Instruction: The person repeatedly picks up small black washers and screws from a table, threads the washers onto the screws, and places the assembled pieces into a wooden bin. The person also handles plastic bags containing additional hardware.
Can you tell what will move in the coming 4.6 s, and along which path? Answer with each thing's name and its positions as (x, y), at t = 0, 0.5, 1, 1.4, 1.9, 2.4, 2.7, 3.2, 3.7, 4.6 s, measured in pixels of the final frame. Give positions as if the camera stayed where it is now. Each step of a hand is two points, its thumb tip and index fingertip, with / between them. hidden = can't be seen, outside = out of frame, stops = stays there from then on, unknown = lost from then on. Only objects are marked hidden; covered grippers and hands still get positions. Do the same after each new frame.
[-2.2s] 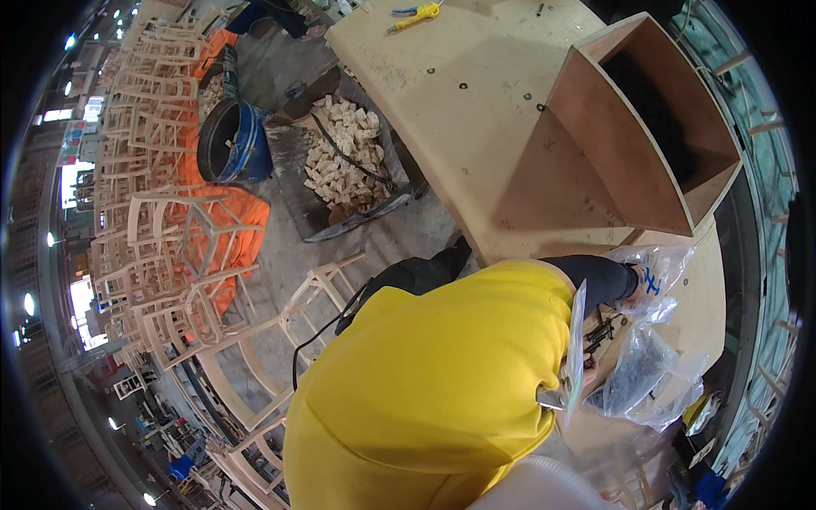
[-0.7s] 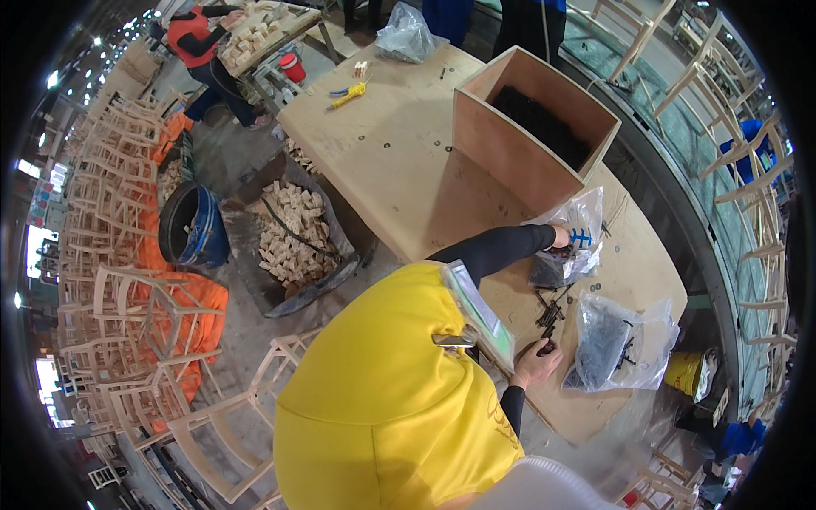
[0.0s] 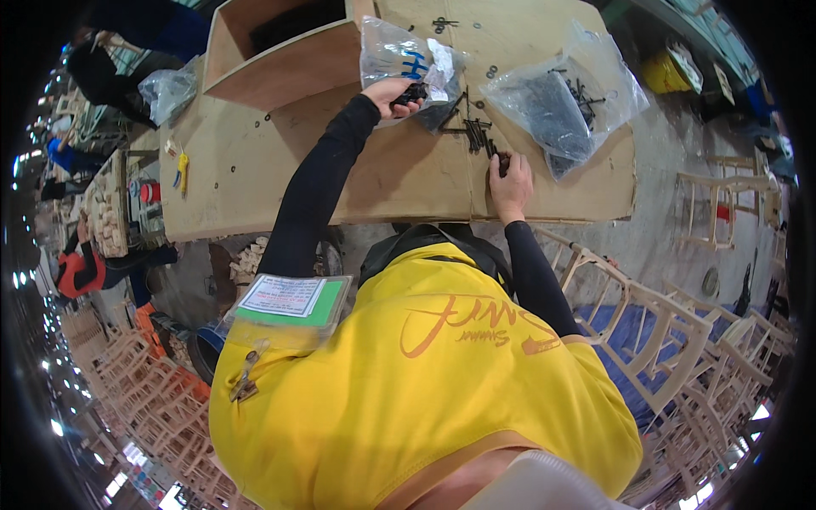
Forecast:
handful of black washers: (411, 94) (416, 154) (412, 103) (415, 131) stops
few black screws: (501, 162) (502, 163) (502, 162) (502, 161) (502, 160) (510, 165) (471, 170) (464, 169) (441, 154) (438, 156)
left hand: (416, 79)/(419, 92) (426, 138)/(424, 152) (419, 93)/(417, 105) (409, 121)/(406, 114) (402, 144)/(398, 125) (394, 130)/(401, 133) (394, 130)/(405, 131) (401, 133)/(406, 129) (425, 145)/(430, 144) (435, 158)/(434, 151)
right hand: (497, 158)/(505, 157) (497, 158)/(505, 156) (496, 157)/(505, 156) (496, 159)/(505, 155) (498, 159)/(505, 154) (516, 160)/(512, 159) (484, 165)/(478, 165) (474, 165)/(468, 163) (442, 161)/(441, 152) (439, 167)/(442, 147)

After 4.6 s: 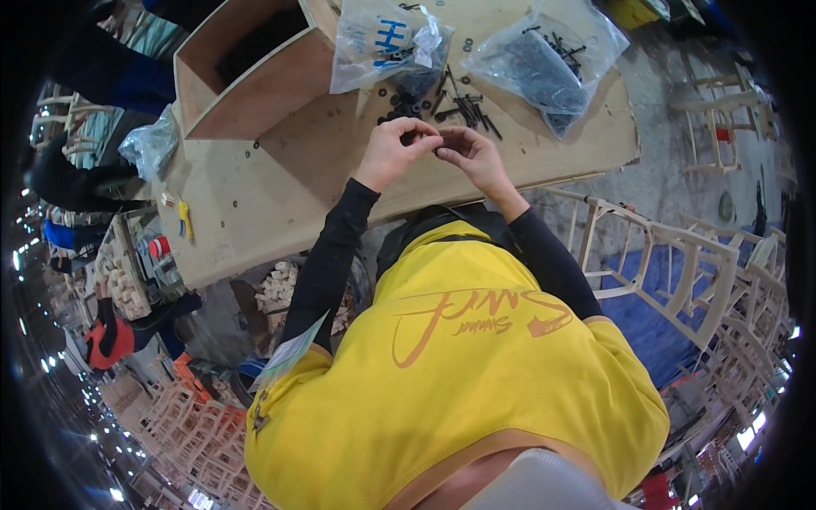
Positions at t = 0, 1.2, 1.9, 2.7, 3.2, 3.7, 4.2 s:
few black screws: (437, 142) (461, 133) (449, 131) (392, 78) hidden hidden hidden
left hand: (435, 144)/(432, 137) (439, 128)/(447, 122) (444, 128)/(447, 122) (371, 69)/(368, 69) (390, 110)/(399, 102) (415, 120)/(422, 115) (424, 115)/(426, 108)
right hand: (441, 152)/(439, 132) (469, 128)/(462, 123) (458, 129)/(453, 132) (459, 126)/(461, 125) (464, 119)/(474, 110) (474, 106)/(481, 97) (458, 109)/(456, 113)

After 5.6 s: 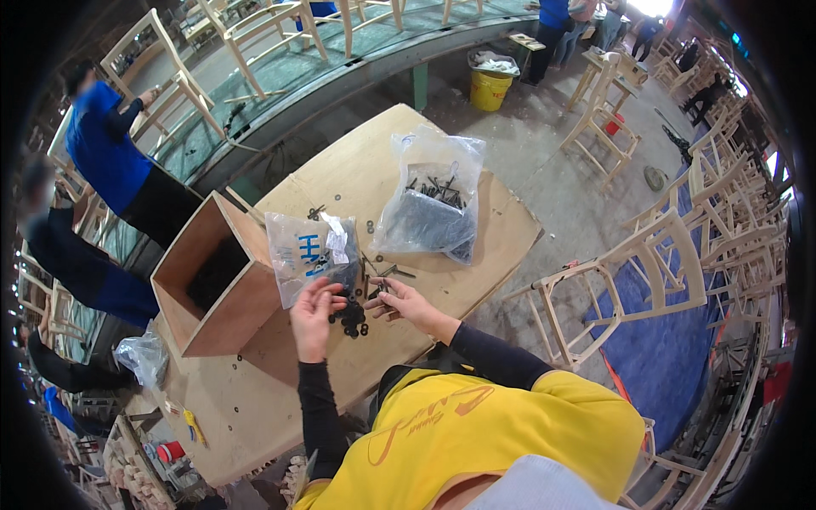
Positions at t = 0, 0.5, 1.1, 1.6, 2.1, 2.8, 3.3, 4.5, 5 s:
small bunch of black screws: (379, 288) (382, 303) (368, 309) (385, 295) (378, 303) (418, 309) (446, 313) (418, 292) hidden
left hand: (322, 291)/(323, 280) (378, 307)/(375, 302) (343, 292)/(340, 291) (318, 285)/(321, 270) (375, 302)/(374, 297) (373, 306)/(372, 300) (437, 310)/(436, 302) (357, 325)/(356, 311) (354, 330)/(355, 324)
right hand: (382, 292)/(374, 284) (385, 292)/(378, 296) (377, 297)/(363, 302) (393, 286)/(380, 282) (384, 296)/(373, 296) (378, 318)/(370, 309) (437, 317)/(432, 309) (415, 301)/(413, 290) (396, 273)/(397, 257)

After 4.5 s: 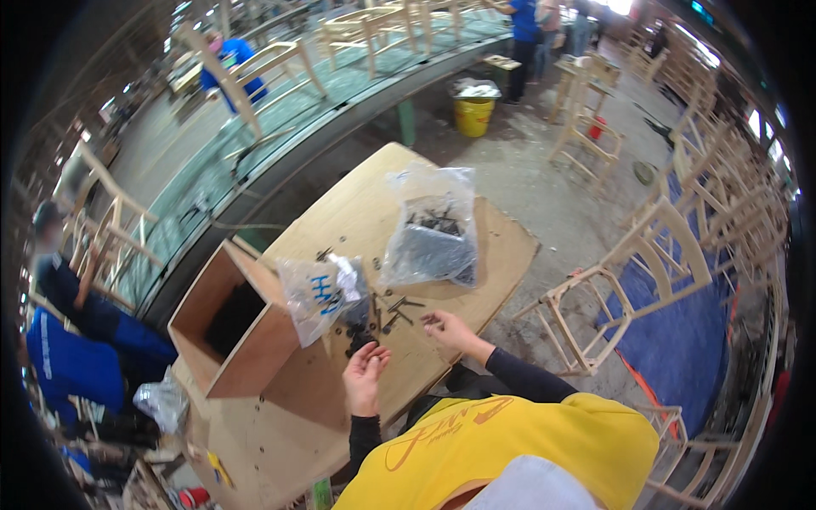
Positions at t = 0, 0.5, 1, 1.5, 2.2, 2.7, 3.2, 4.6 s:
black screw: hidden (405, 302) (411, 303) (390, 334) (351, 347) hidden hidden hidden
black screw: hidden hidden hidden hidden (423, 312) (424, 306) (429, 308) (329, 337)
left hand: (374, 356)/(372, 344) (372, 361)/(372, 355) (375, 368)/(376, 363) (376, 346)/(375, 340) (337, 346)/(334, 343) (351, 352)/(344, 343) (350, 347)/(350, 348) (314, 332)/(311, 332)
right hand: (427, 329)/(424, 318) (405, 305)/(404, 290) (418, 303)/(419, 297) (403, 332)/(400, 329) (410, 339)/(409, 328) (429, 306)/(430, 301) (429, 311)/(428, 305) (403, 331)/(405, 325)

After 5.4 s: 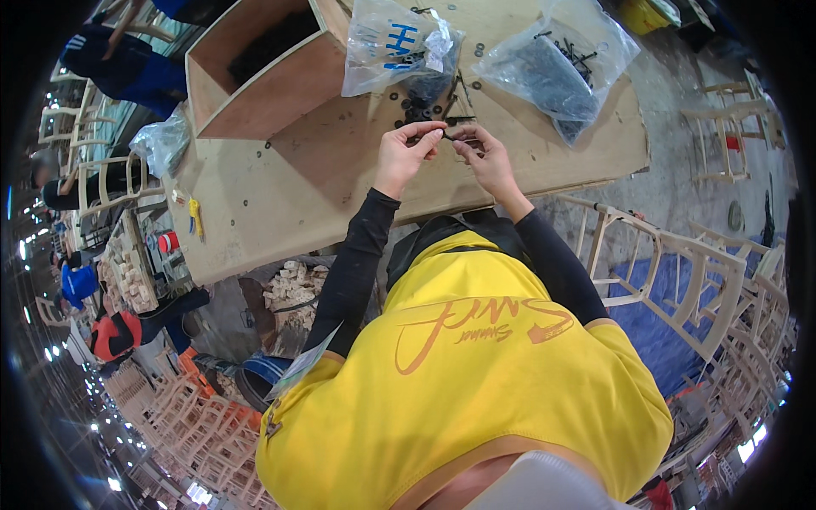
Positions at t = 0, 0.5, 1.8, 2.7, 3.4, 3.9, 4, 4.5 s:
left hand: (439, 133)/(443, 126) (434, 134)/(436, 129) (447, 139)/(447, 136) (435, 135)/(434, 132) (435, 136)/(430, 134) (413, 106)/(402, 105) (408, 98)/(397, 98) (312, 53)/(305, 45)
right hand: (456, 144)/(457, 138) (450, 149)/(450, 141) (467, 118)/(462, 126) (470, 117)/(461, 120) (452, 139)/(443, 142) (466, 132)/(452, 129) (468, 134)/(455, 131) (458, 136)/(451, 137)

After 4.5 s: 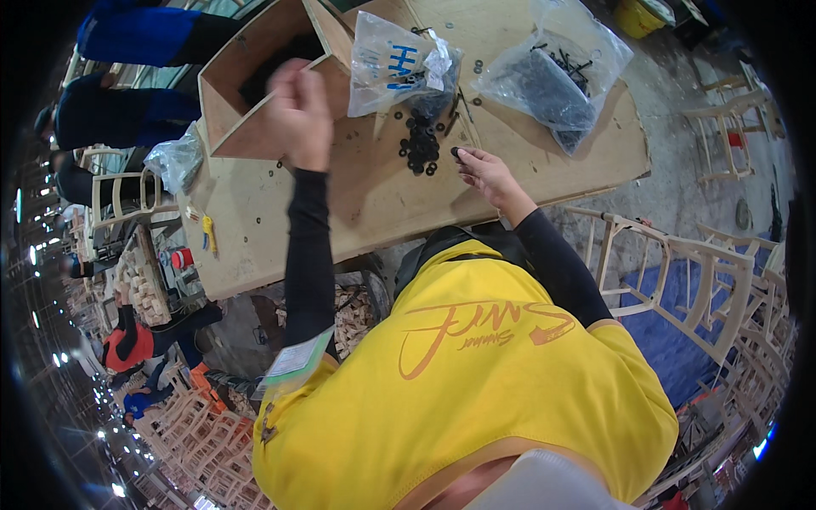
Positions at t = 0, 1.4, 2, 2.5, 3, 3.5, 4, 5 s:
few black screws: (456, 154) (438, 157) (429, 150) hidden hidden hidden hidden hidden
black screw: hidden (463, 107) (463, 107) (463, 99) (433, 132) (450, 150) hidden hidden
left hand: (318, 76)/(312, 68) (430, 155)/(430, 151) (422, 154)/(421, 150) (263, 65)/(253, 55) (427, 135)/(426, 127) (441, 153)/(440, 145) (264, 52)/(248, 41) (461, 190)/(460, 179)
right hand: (461, 152)/(454, 153) (441, 162)/(442, 155) (430, 158)/(428, 145) (465, 116)/(455, 107) (440, 139)/(437, 129) (446, 160)/(445, 127) (529, 87)/(530, 76) (547, 104)/(557, 76)

